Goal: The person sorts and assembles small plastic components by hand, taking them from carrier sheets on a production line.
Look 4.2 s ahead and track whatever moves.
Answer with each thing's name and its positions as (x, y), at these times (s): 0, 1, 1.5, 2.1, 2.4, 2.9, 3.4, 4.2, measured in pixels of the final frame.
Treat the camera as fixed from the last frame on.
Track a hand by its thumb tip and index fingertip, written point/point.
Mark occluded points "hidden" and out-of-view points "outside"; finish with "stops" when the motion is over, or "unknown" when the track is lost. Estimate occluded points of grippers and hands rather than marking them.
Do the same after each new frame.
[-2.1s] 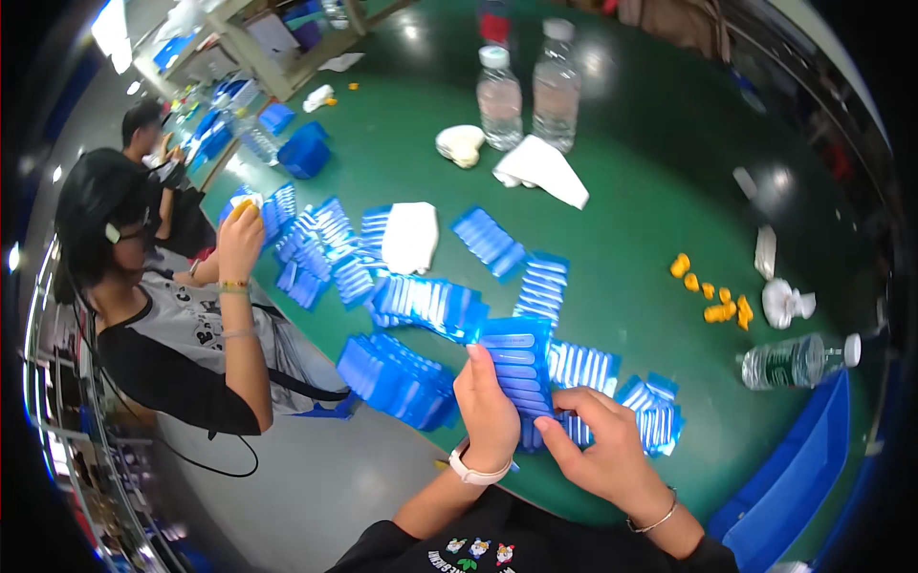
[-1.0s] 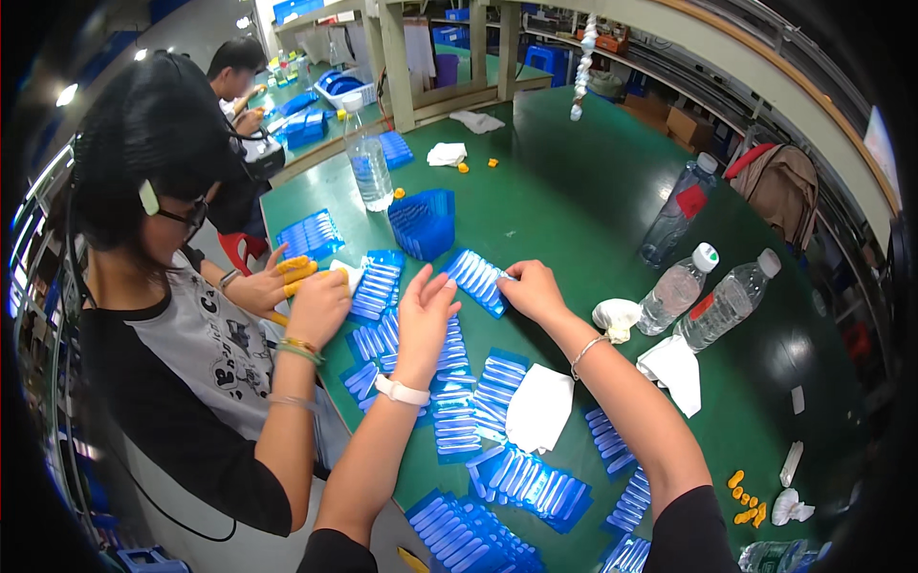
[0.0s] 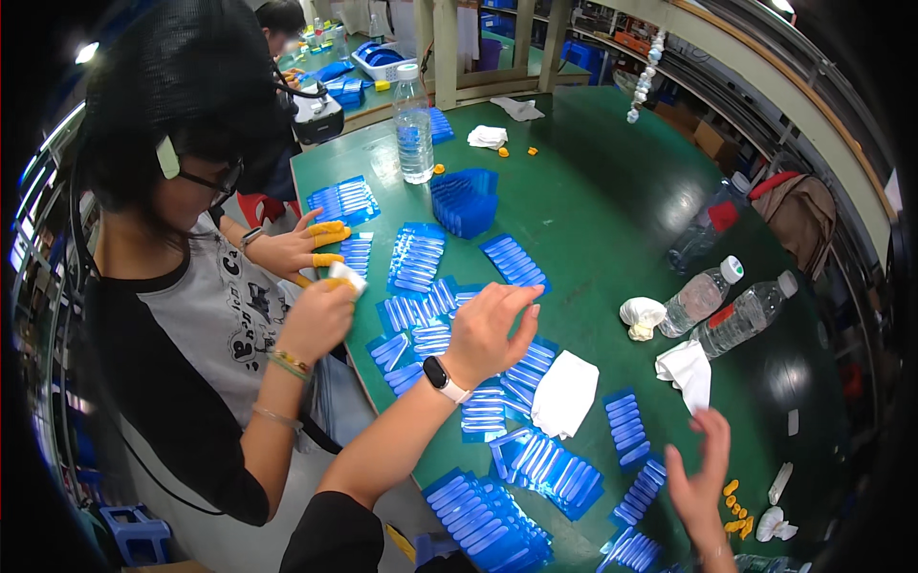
blue carrier sheet full of strips: hidden outside outside (624, 572) outside outside outside outside
left hand: (529, 305)/(533, 287) outside outside outside outside outside outside (297, 558)/(305, 545)
right hand: (676, 452)/(698, 414) outside outside/(629, 565) outside/(623, 572) outside outside outside (419, 514)/(421, 509)

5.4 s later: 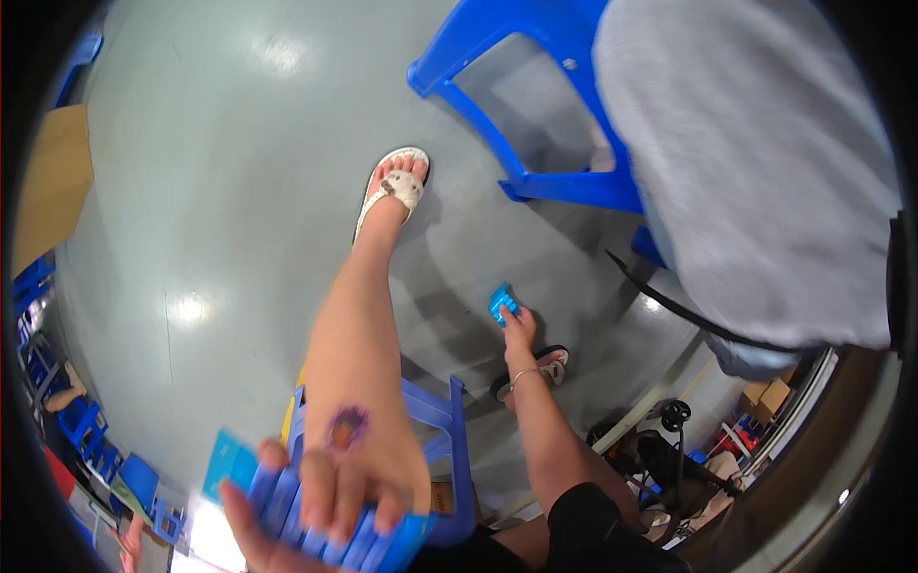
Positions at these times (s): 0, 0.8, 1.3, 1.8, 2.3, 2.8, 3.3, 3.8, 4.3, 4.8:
blue carrier sheet full of strips: (318, 519) outside outside outside outside outside outside outside outside outside
narrow blue carrier sheet: (503, 305) outside outside outside outside outside outside stops
right hand: (504, 304)/(512, 305) outside outside outside outside outside outside outside outside outside

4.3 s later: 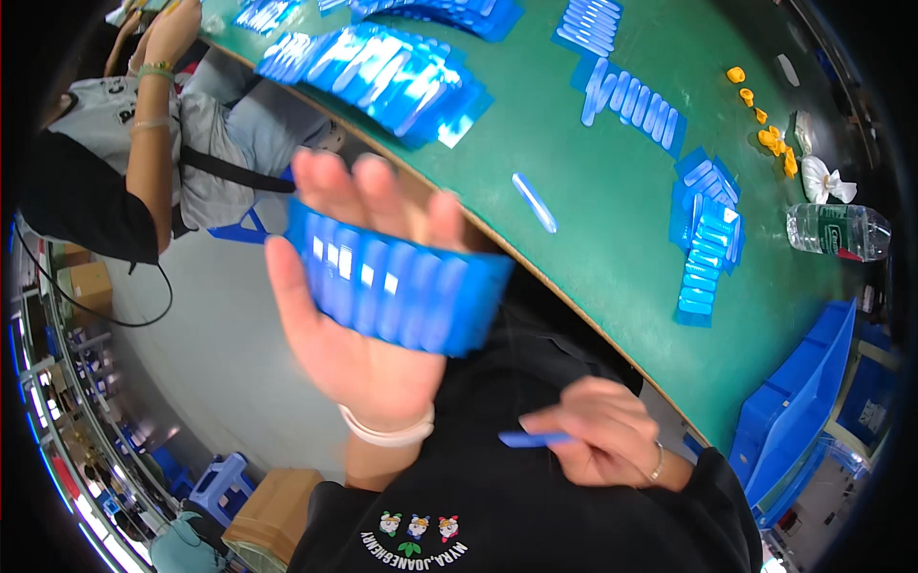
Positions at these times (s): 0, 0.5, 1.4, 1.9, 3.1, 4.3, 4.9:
blue carrier sheet full of strips: (390, 286) (592, 260) (670, 229) (682, 215) stops
partly filled blue carrier sheet: hidden hidden (594, 255) (613, 278) (662, 273) (642, 259) (640, 244)
small blue plastic strip: (535, 438) (699, 207) (745, 222) (778, 229) (732, 227) (720, 214) (728, 198)
small blue plastic strip: hidden hidden hidden (737, 271) (732, 259) (761, 213) (760, 198)
left hand: (285, 252)/(306, 153) (519, 173)/(603, 110) (579, 249)/(552, 191) (625, 282)/(591, 202) (660, 259)/(670, 244) (643, 268)/(619, 193) (638, 232)/(619, 193)
right hand: (549, 417)/(549, 410) (644, 316)/(711, 227) (706, 269)/(750, 228) (739, 278)/(793, 245) (715, 268)/(722, 258) (706, 265)/(743, 212) (691, 263)/(750, 198)

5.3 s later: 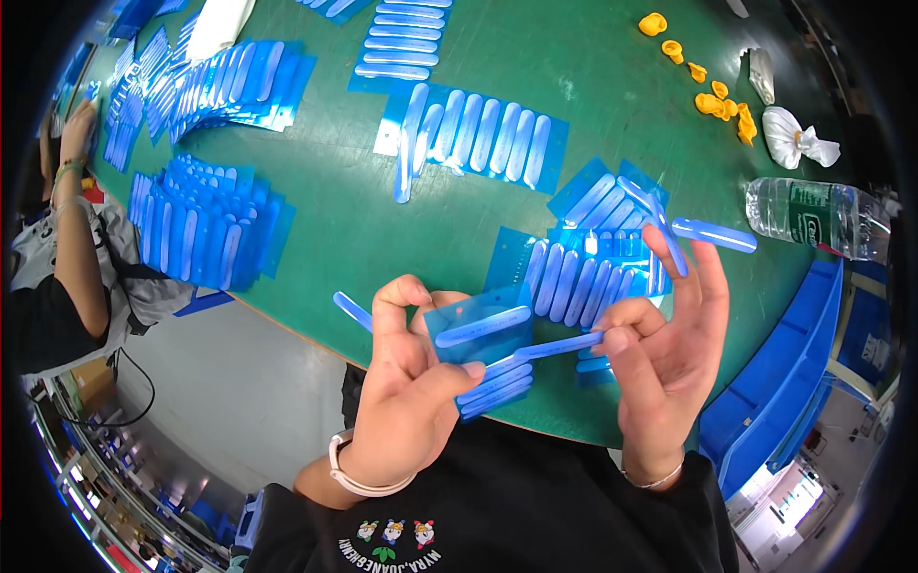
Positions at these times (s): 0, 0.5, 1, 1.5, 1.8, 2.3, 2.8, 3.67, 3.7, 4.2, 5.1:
partly filled blue carrier sheet: (482, 354) (506, 355) (527, 341) (544, 340) (546, 336) (534, 329) (489, 316) (330, 275) (332, 269) (294, 255) (346, 243)
small blue plastic strip: (667, 235) (636, 242) (657, 230) (707, 240) (696, 246) (677, 243) (725, 239) (524, 57) (509, 49) (447, 7) hidden
small blue plastic strip: (713, 235) (678, 241) (699, 232) (755, 264) (731, 265) (718, 263) (755, 286) (592, 54) (573, 39) outside hidden
small blue plastic strip: (558, 345) (520, 344) (550, 318) (570, 340) (546, 328) (534, 326) (560, 244) (378, 143) (367, 139) (333, 109) hidden
left hand: (481, 388)/(432, 282) (484, 390)/(444, 282) (505, 374)/(450, 256) (495, 348)/(445, 249) (496, 353)/(447, 252) (498, 346)/(447, 255) (442, 322)/(383, 239) (282, 269)/(306, 223) (278, 268)/(302, 222) (249, 295)/(270, 220) (343, 275)/(324, 227)
right hand: (605, 339)/(701, 232) (542, 348)/(659, 237) (563, 327)/(680, 229) (617, 332)/(738, 248) (589, 325)/(712, 249) (576, 323)/(700, 248) (563, 337)/(735, 249) (441, 294)/(591, 58) (427, 283)/(565, 47) (398, 197)/outside (387, 214)/(368, 65)

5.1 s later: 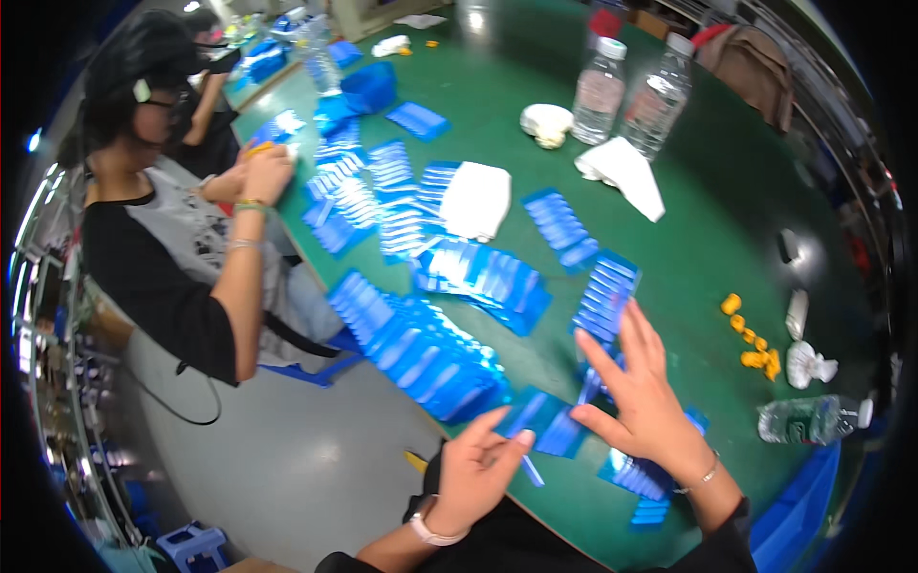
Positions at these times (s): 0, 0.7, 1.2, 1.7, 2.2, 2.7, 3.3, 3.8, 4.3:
partly filled blue carrier sheet: (542, 423) (555, 410) (565, 407) (578, 405) (577, 421) (578, 422) (572, 427) stops
small blue plastic strip: hidden (636, 328) (646, 321) (655, 327) (636, 331) (642, 339) (624, 343) (663, 337) (672, 370)
small blue plastic strip: hidden (658, 323) (667, 325) (672, 343) (663, 330) (670, 334) (655, 336) (688, 345) (714, 385)
small blue plastic strip: hidden (569, 405) (568, 409) (580, 411) (580, 416) (580, 423) (570, 428) (572, 425) hidden
left hand: (529, 438)/(517, 405) (521, 406)/(546, 403) (557, 433)/(562, 409) (561, 424)/(567, 416) (553, 429)/(556, 429) (557, 428)/(561, 419) (547, 423)/(558, 420) (549, 437)/(551, 426) (565, 439)/(563, 421)
right hand: (574, 415)/(592, 333) (605, 405)/(647, 322) (600, 398)/(655, 321) (596, 413)/(658, 341) (589, 427)/(652, 333) (599, 429)/(660, 334) (602, 435)/(646, 338) (605, 429)/(674, 341) (602, 458)/(688, 369)

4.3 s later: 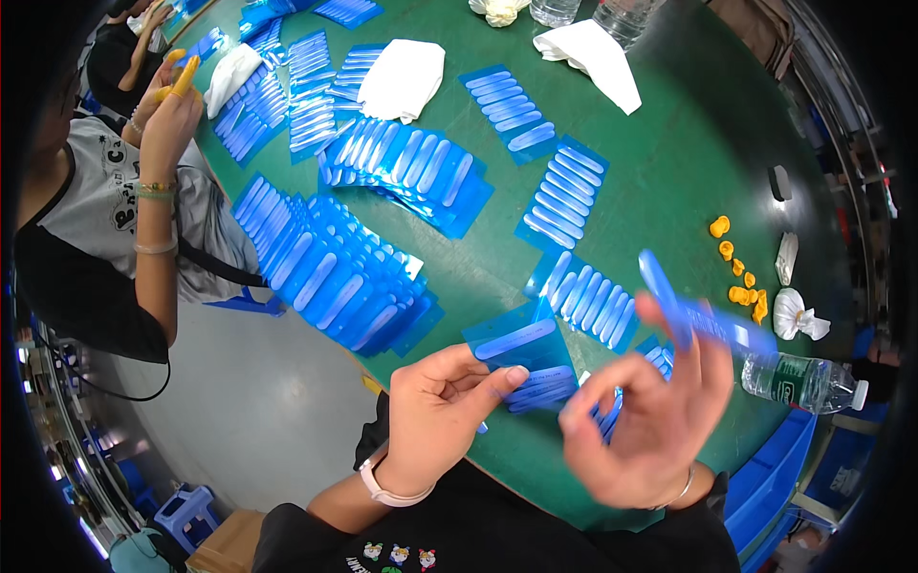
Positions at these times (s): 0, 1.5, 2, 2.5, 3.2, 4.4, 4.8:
partly filled blue carrier sheet: (524, 360) (527, 368) (529, 367) (524, 364) (518, 335) (550, 380) (566, 393)
small blue plastic strip: (666, 298) (621, 248) (629, 248) (635, 243) (607, 307) hidden (648, 370)
small blue plastic strip: (724, 328) (663, 245) (676, 247) (683, 251) (664, 266) (530, 390) (747, 351)
small blue plastic strip: hidden (532, 358) (533, 360) (528, 359) (518, 329) hidden (566, 395)
left hand: (516, 377)/(514, 354) (509, 374)/(509, 361) (506, 373)/(508, 360) (504, 368)/(507, 358) (489, 345)/(500, 328) (525, 407)/(541, 385) (527, 403)/(514, 320)
right hand: (564, 410)/(692, 299) (573, 350)/(655, 240) (570, 354)/(657, 244) (565, 359)/(667, 241) (614, 333)/(651, 265) (572, 411)/(558, 383) (618, 453)/(706, 339)

